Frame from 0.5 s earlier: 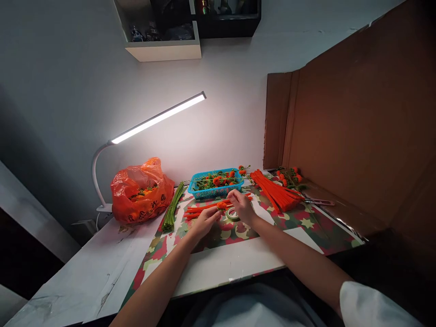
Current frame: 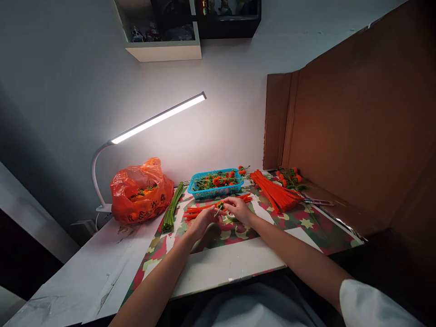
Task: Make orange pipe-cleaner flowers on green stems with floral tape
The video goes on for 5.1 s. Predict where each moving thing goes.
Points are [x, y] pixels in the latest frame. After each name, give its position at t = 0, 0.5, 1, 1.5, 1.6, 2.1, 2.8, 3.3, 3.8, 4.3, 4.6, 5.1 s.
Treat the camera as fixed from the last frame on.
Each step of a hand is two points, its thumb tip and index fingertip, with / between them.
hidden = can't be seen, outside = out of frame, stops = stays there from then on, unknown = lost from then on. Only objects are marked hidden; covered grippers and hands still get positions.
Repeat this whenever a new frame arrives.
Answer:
left hand: [217, 208]/[222, 216] [220, 208]/[217, 207] [219, 209]/[215, 208] [219, 207]/[219, 201] [219, 206]/[219, 202] [214, 200]/[215, 204] [219, 207]/[222, 208] [221, 211]/[225, 208] [222, 211]/[225, 211] [224, 216]/[226, 215] [224, 217]/[224, 220] [221, 212]/[221, 214]
right hand: [223, 205]/[219, 206] [223, 204]/[221, 202] [221, 208]/[222, 208] [222, 207]/[220, 210] [221, 206]/[220, 210] [221, 205]/[220, 206] [222, 207]/[222, 210] [222, 207]/[223, 211] [222, 211]/[223, 212] [223, 216]/[225, 217] [223, 215]/[225, 219] [222, 212]/[224, 213]

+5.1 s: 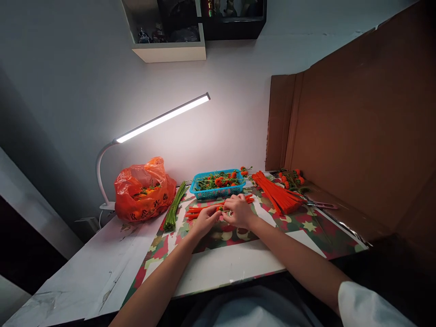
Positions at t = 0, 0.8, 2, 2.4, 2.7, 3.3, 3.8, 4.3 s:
left hand: [223, 212]/[222, 215] [219, 207]/[221, 206] [223, 209]/[223, 205] [218, 203]/[222, 210] [215, 202]/[221, 215] [219, 205]/[217, 205] [223, 212]/[221, 216] [223, 212]/[219, 218]
right hand: [223, 213]/[226, 213] [227, 203]/[224, 204] [224, 203]/[228, 208] [223, 204]/[225, 207] [221, 206]/[223, 209] [220, 210]/[224, 214] [220, 216]/[222, 219] [220, 216]/[223, 222]

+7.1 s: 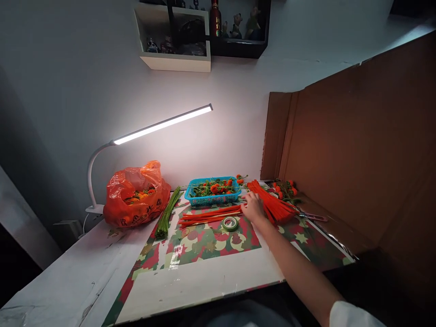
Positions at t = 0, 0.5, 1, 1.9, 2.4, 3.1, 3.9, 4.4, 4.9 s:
pair of orange pipe cleaners: hidden [211, 215] [215, 201] [232, 220] [207, 248] [217, 258] [212, 208] [214, 217] [214, 215]
right hand: [243, 203]/[242, 200] [202, 220]/[202, 215] [209, 202]/[207, 205] [212, 213]/[213, 221] [207, 218]/[203, 223] [209, 221]/[213, 217] [215, 211]/[213, 217] [217, 219]/[217, 224] [215, 213]/[220, 220]

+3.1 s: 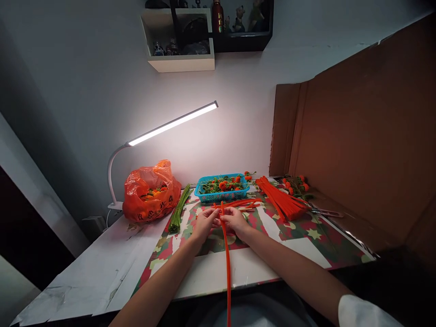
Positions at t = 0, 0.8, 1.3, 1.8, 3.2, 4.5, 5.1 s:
pair of orange pipe cleaners: [227, 253] [220, 204] [223, 213] [223, 211] [222, 215] stops
left hand: [221, 210]/[221, 214] [216, 204]/[218, 203] [223, 213]/[221, 215] [223, 213]/[223, 215] [221, 214]/[221, 217] stops
right hand: [218, 217]/[222, 213] [224, 207]/[222, 212] [226, 215]/[226, 220] [224, 209]/[229, 216] [224, 214]/[228, 218] [223, 215]/[228, 220] [221, 216]/[228, 220]

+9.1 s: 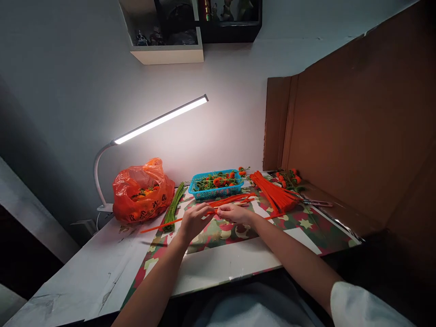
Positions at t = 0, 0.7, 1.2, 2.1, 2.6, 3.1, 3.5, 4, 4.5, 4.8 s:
pair of orange pipe cleaners: [216, 212] [215, 214] [216, 211] [220, 215] [219, 215] [220, 215] [220, 218] [220, 223] stops
left hand: [214, 212]/[215, 214] [215, 216]/[213, 220] [213, 213]/[215, 214] [217, 217]/[218, 219] [218, 214]/[215, 219] [215, 216]/[219, 217] [213, 219]/[215, 222] [214, 226]/[213, 229] [210, 223]/[211, 226] [213, 218]/[211, 223]
right hand: [216, 212]/[222, 218] [218, 216]/[220, 221] [217, 212]/[222, 216] [223, 217]/[229, 216] [222, 216]/[228, 216] [222, 218]/[227, 217] [223, 221]/[230, 218] [222, 226]/[229, 222] [221, 223]/[226, 222] [221, 220]/[226, 221]

